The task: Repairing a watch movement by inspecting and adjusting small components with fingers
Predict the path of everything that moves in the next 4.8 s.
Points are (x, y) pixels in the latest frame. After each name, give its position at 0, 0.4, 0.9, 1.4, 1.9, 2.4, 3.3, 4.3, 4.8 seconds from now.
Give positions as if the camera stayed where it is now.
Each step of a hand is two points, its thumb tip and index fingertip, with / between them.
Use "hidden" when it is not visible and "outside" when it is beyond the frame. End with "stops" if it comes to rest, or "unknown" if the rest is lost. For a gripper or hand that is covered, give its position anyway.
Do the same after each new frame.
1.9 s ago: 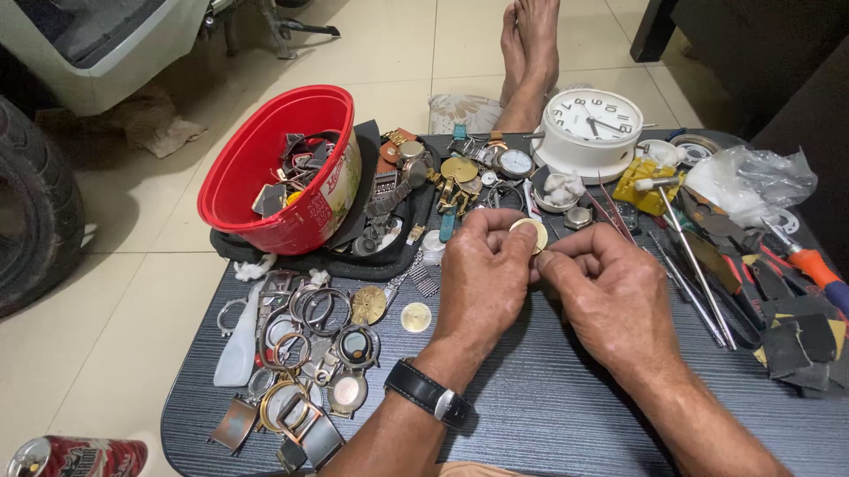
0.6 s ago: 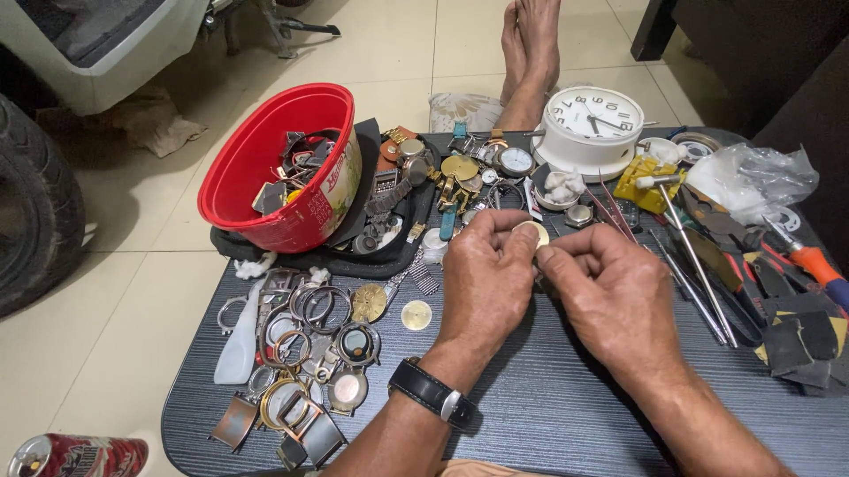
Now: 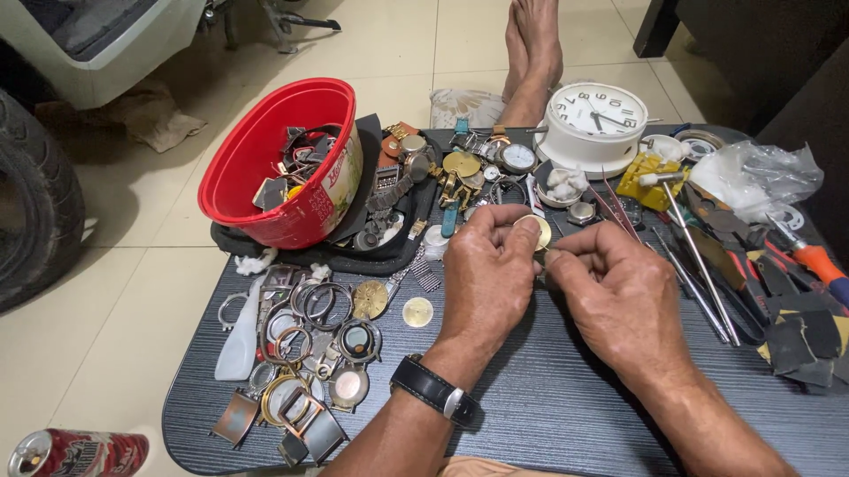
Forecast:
right hand: (556, 264)/(556, 255) (558, 265)/(557, 259) (560, 244)/(567, 232) (564, 251)/(566, 250) (560, 263)/(559, 257) stops

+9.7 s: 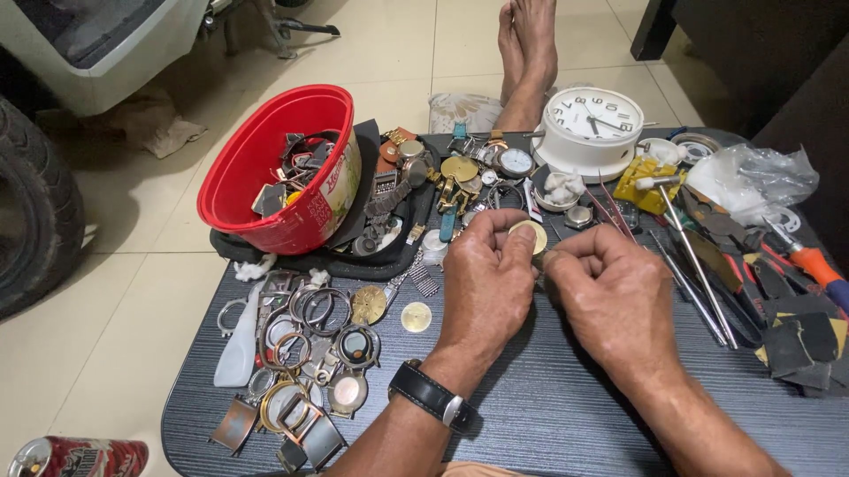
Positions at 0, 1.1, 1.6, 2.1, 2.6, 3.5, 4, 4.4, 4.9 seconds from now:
right hand: (554, 265)/(553, 263) (548, 258)/(550, 253) (551, 263)/(550, 256) (547, 255)/(550, 251) (549, 259)/(548, 252) (548, 262)/(547, 261) (548, 259)/(546, 258) (565, 246)/(564, 238) (548, 258)/(546, 254)

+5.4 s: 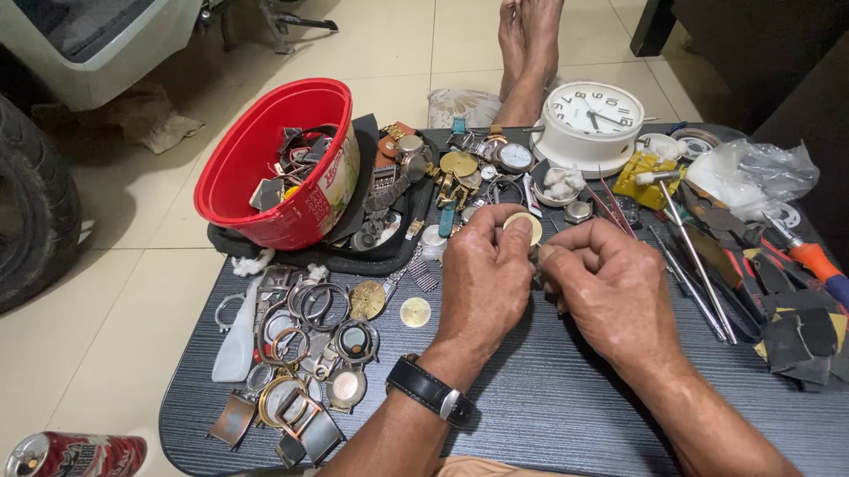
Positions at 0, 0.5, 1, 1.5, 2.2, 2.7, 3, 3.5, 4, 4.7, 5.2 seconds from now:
left hand: (515, 225)/(523, 216) (515, 224)/(522, 215) (517, 224)/(525, 216) (522, 226)/(531, 220) (519, 228)/(532, 221) (520, 226)/(530, 218) (523, 228)/(533, 221) (523, 227)/(533, 220) (527, 231)/(537, 222) (522, 227)/(524, 217) (539, 228)/(528, 216)

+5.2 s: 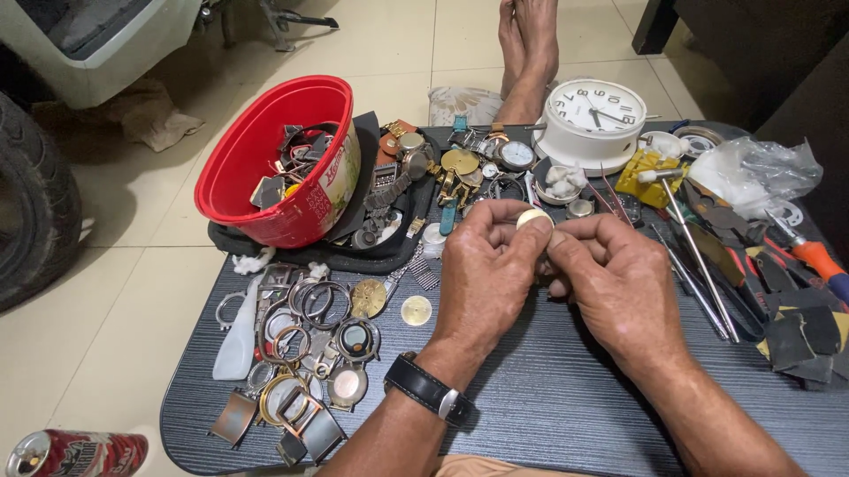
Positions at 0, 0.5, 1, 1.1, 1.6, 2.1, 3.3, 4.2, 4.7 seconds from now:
left hand: (541, 226)/(529, 213) (528, 217)/(517, 208) (536, 221)/(526, 205) (533, 219)/(525, 206) (531, 223)/(525, 211) stops

